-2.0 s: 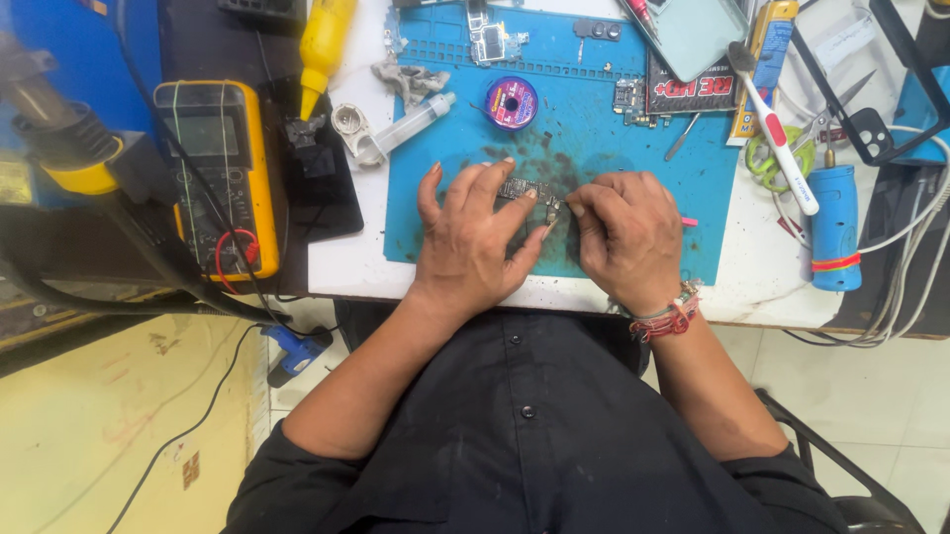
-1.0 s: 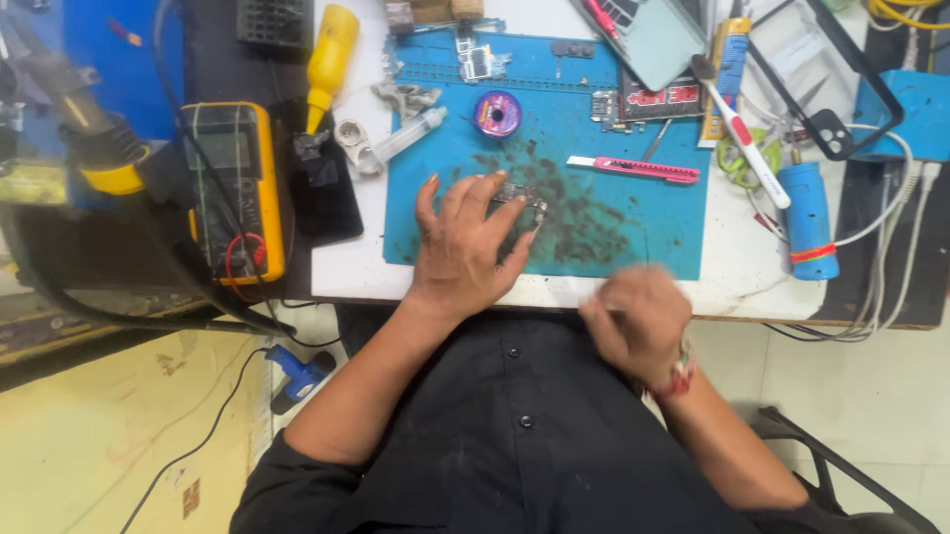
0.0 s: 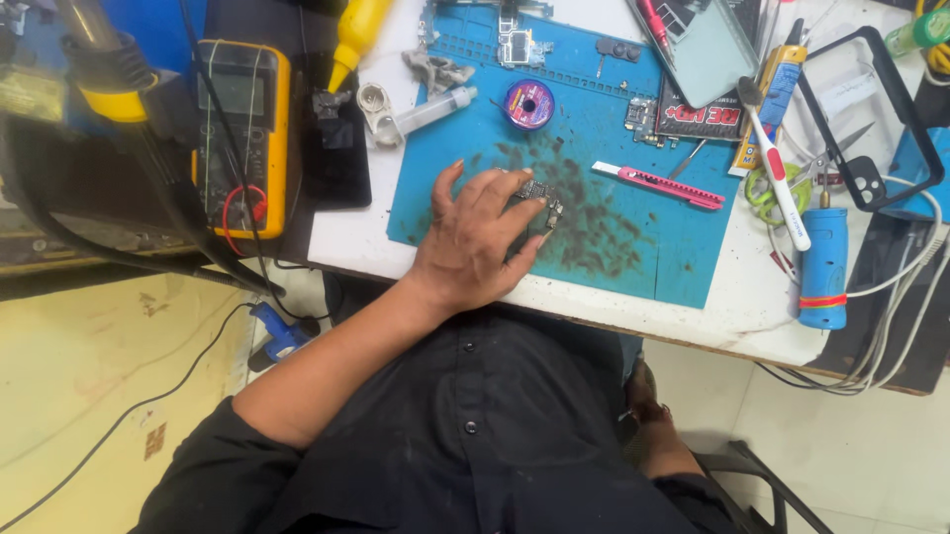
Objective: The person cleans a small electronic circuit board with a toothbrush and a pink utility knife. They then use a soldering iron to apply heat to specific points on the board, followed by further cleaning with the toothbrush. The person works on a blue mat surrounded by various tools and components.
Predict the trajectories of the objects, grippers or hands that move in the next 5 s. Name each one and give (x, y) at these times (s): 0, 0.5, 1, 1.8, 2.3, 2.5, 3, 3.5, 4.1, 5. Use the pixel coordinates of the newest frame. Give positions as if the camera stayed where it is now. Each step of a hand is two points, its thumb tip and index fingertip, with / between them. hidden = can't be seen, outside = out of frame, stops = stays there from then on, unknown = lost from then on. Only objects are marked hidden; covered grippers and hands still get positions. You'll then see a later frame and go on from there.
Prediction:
grey soldering iron: hidden hidden hidden (764, 129) (637, 292) (610, 325) (608, 295) stops
left hand: (537, 243)/(538, 202) (508, 215)/(505, 177) outside (548, 409)/(587, 359) (530, 236)/(516, 196) (546, 239)/(533, 191) (536, 237)/(538, 194) (538, 239)/(540, 201) (538, 239)/(541, 202) unknown
right hand: (625, 344)/(612, 351) (616, 366)/(608, 382) (651, 349)/(641, 361) (767, 139)/(782, 94) (624, 278)/(631, 265) (599, 320)/(604, 306) (585, 271)/(600, 263) stops

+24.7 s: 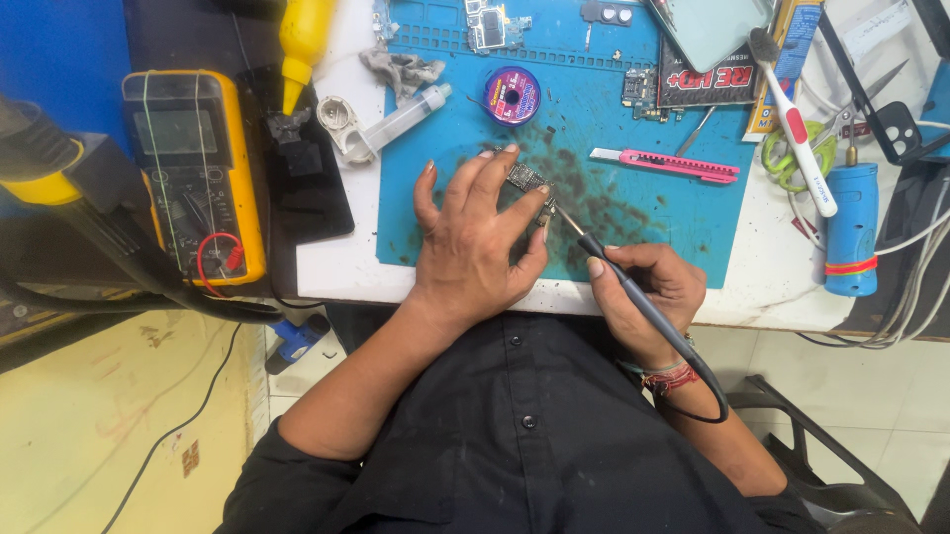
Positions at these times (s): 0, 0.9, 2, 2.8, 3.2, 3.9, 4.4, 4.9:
small circuit board: hidden hidden (527, 180) (531, 215) stops

